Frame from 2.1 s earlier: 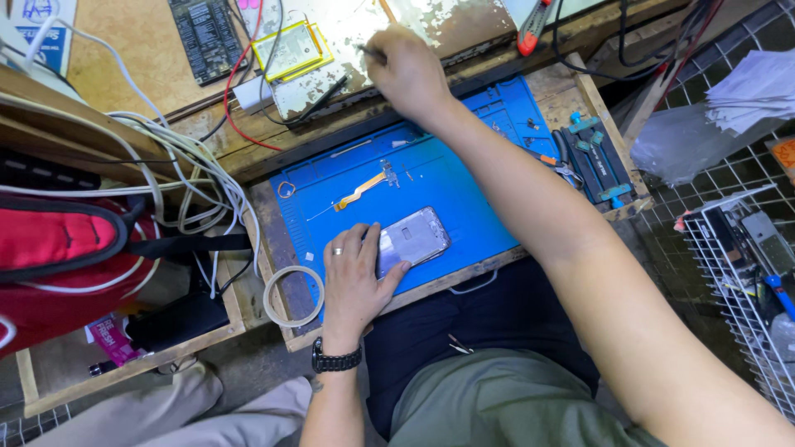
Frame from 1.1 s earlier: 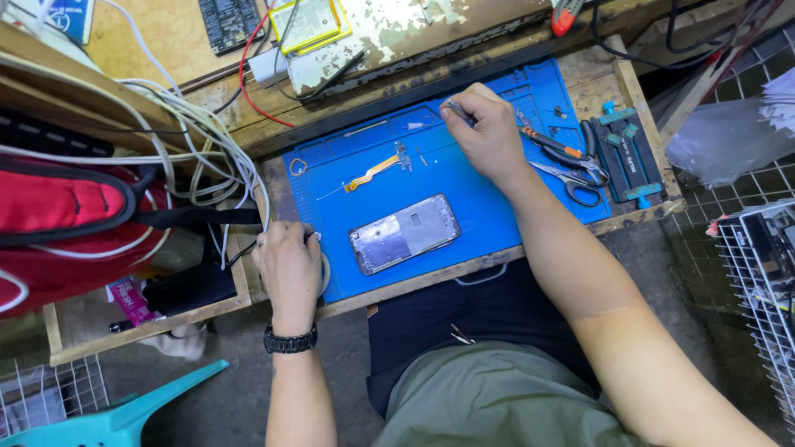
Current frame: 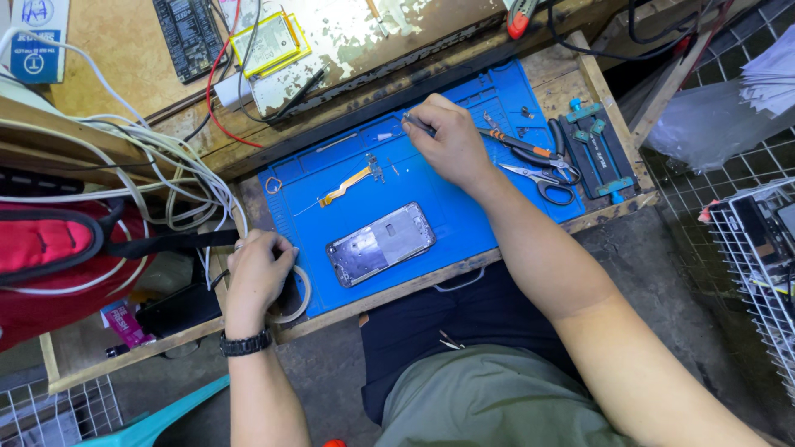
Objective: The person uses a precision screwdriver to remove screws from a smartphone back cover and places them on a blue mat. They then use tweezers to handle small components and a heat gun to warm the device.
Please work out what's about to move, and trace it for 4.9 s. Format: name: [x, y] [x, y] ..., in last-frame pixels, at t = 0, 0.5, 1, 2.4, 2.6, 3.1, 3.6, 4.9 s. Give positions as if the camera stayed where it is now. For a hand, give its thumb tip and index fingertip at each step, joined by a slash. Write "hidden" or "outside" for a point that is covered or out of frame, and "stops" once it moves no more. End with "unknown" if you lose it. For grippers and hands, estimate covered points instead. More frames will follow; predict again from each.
silver precision screwdriver: [419, 124] [420, 118] [422, 119] [425, 115] [426, 114] [417, 118] [418, 110] [394, 147]
small circuit board with orange flex cable: [353, 181] [353, 181] [353, 181] [375, 173] [373, 171] [373, 170] [369, 160] [366, 163]
left hand: [292, 251]/[284, 253] [301, 198]/[292, 200] [312, 61]/[303, 62] [387, 191]/[374, 155] [387, 191]/[371, 152] [389, 188]/[371, 152] [377, 170]/[372, 157] [369, 166]/[364, 147]
right hand: [405, 126]/[410, 124] [404, 124]/[408, 125] [409, 123]/[414, 122] [421, 99]/[405, 108] [425, 101]/[411, 103] [403, 133]/[399, 117] [403, 126]/[402, 114] [384, 166]/[382, 164]

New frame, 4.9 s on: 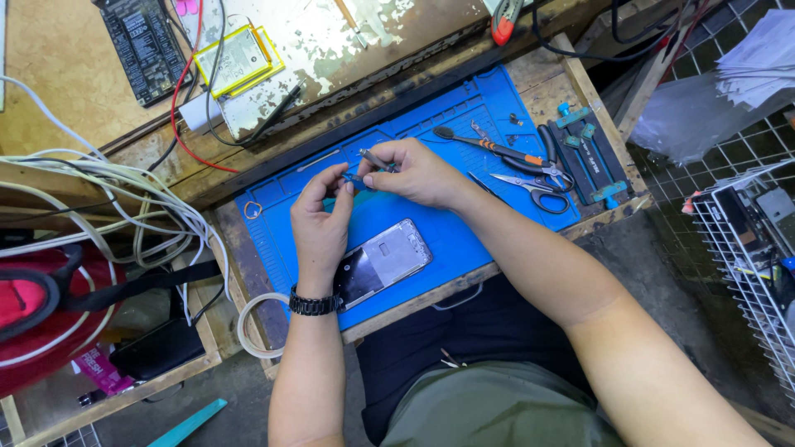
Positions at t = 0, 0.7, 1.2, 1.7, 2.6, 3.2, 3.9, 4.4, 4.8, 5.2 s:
silver precision screwdriver: [376, 161] [382, 150] [381, 155] [384, 153] [382, 157] [380, 158] [400, 126] [422, 117] [422, 116] [444, 95]
small circuit board with orange flex cable: [348, 179] [354, 176] [353, 179] [356, 179] [350, 178] [350, 179] [332, 182] [332, 189] stops
phone frame with dark and silver panel: [379, 263] [379, 263] [379, 263] [379, 263] [379, 263] [379, 263] [379, 263] [402, 250] [405, 252] [412, 250]
left hand: [351, 184]/[345, 165] [356, 184]/[353, 178] [351, 184]/[349, 185] [361, 191]/[356, 187] [352, 189]/[343, 174] [350, 188]/[343, 174] [321, 185]/[310, 170] [417, 258]/[403, 216] [419, 276]/[410, 217] [422, 276]/[418, 209]
right hand: [367, 182]/[364, 180] [370, 169]/[370, 170] [371, 171]/[368, 169] [371, 173]/[369, 166] [371, 177]/[362, 168] [370, 175]/[364, 168] [386, 139]/[380, 137] [413, 104]/[398, 115] [412, 107]/[401, 106] [424, 102]/[420, 85]

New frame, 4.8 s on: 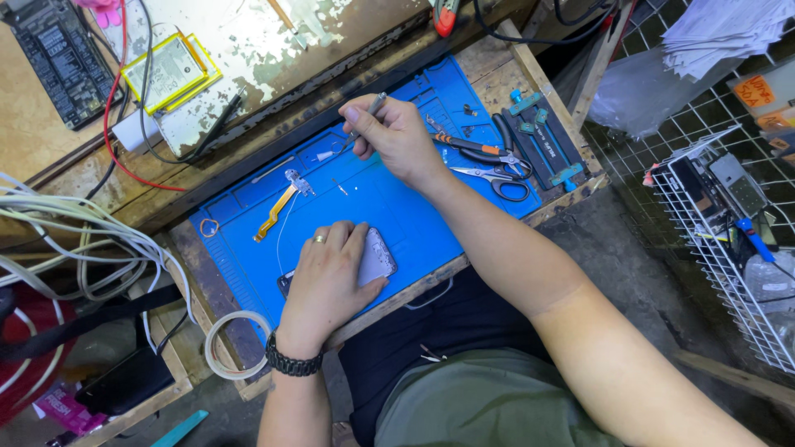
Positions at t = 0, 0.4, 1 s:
silver precision screwdriver: [366, 119] [386, 96] [381, 100]
left hand: [381, 283]/[365, 224] [385, 283]/[372, 216] [358, 214]/[337, 174]
right hand: [354, 112]/[344, 111] [366, 105]/[360, 88] [363, 113]/[359, 96]

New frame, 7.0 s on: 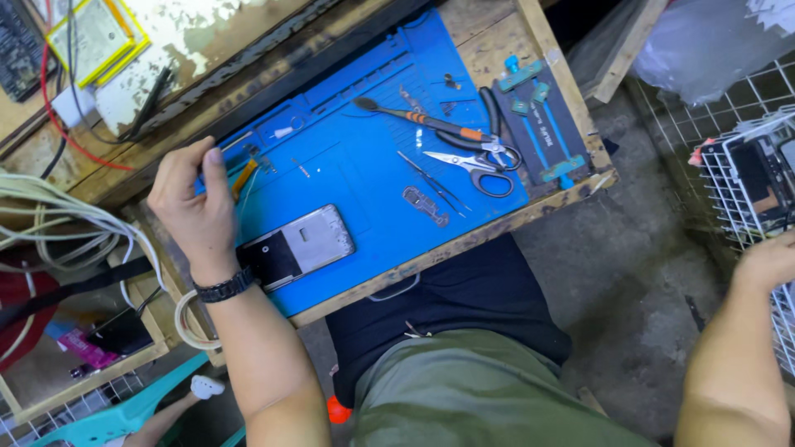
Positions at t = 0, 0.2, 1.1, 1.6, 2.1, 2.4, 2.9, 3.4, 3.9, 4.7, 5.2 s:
silver precision screwdriver: hidden hidden [731, 235] [692, 248] outside outside outside outside outside [507, 284] [474, 269]
phone frame with dark and silver panel: [296, 247] [296, 247] [296, 247] [322, 225] [309, 236] stops
silver phone midframe with black patches: hidden hidden outside outside outside outside outside outside outside [429, 238] [419, 252]
left hand: [216, 150]/[214, 146] [288, 211]/[267, 184] [250, 277]/[178, 223] [325, 274]/[298, 217] unknown
right hand: [784, 212]/[781, 205] outside/[789, 212] [722, 228]/[735, 212] [692, 239]/[705, 225] outside outside outside outside outside [474, 281]/[473, 267] [441, 272]/[435, 258]

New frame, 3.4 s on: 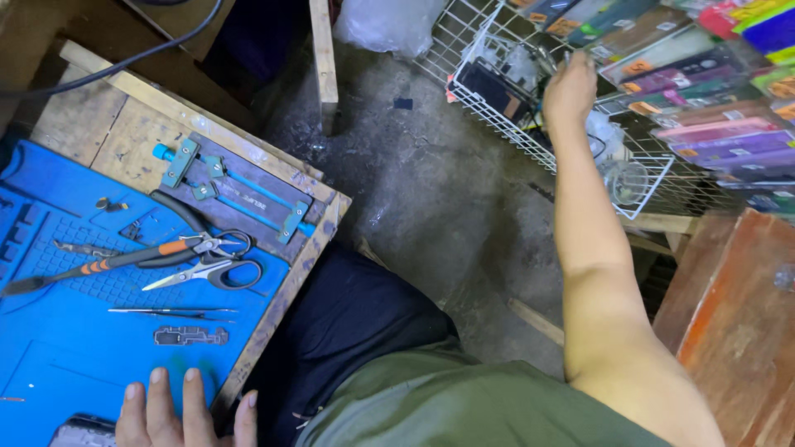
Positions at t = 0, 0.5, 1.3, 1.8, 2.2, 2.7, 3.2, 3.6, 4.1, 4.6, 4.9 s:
silver precision screwdriver: [540, 119] [586, 233] [276, 408] [233, 417] [257, 404] [253, 390] [255, 393] [257, 389] [249, 396] [244, 395] [234, 407]
silver phone midframe with black patches: [527, 68] [504, 139] [236, 352] [234, 371] [245, 365] [227, 363] [230, 365] [232, 368] stops
left hand: [255, 390]/[223, 382] outside/[211, 442] outside outside outside outside outside outside outside outside outside
right hand: [563, 64]/[569, 62] [586, 195]/[580, 200] [246, 424]/[239, 408] [210, 435]/[194, 427] [229, 408]/[209, 407] [225, 404]/[205, 394] [226, 406]/[207, 397] [233, 407]/[217, 391] [228, 412]/[217, 404] [225, 409]/[210, 401] [218, 422]/[204, 413]

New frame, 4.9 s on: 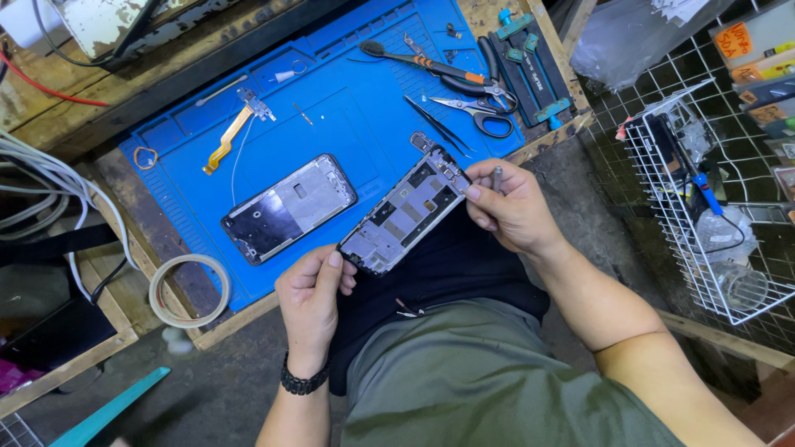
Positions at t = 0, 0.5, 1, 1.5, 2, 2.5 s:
silver precision screwdriver: [497, 181] [505, 180] [439, 238] [483, 231] [524, 224] [562, 218]
silver phone midframe with black patches: [405, 212] [426, 240] [378, 235] [296, 219] [285, 211] [304, 208]
left hand: [334, 255]/[347, 253] [397, 266]/[406, 252] [376, 253]/[379, 243] [301, 271]/[300, 263] [290, 263]/[258, 227] [304, 246]/[276, 197]
right hand: [472, 189]/[465, 177] [474, 196]/[466, 184] [416, 284]/[402, 250] [347, 247]/[325, 212] [328, 239]/[300, 202] [593, 201]/[597, 191]

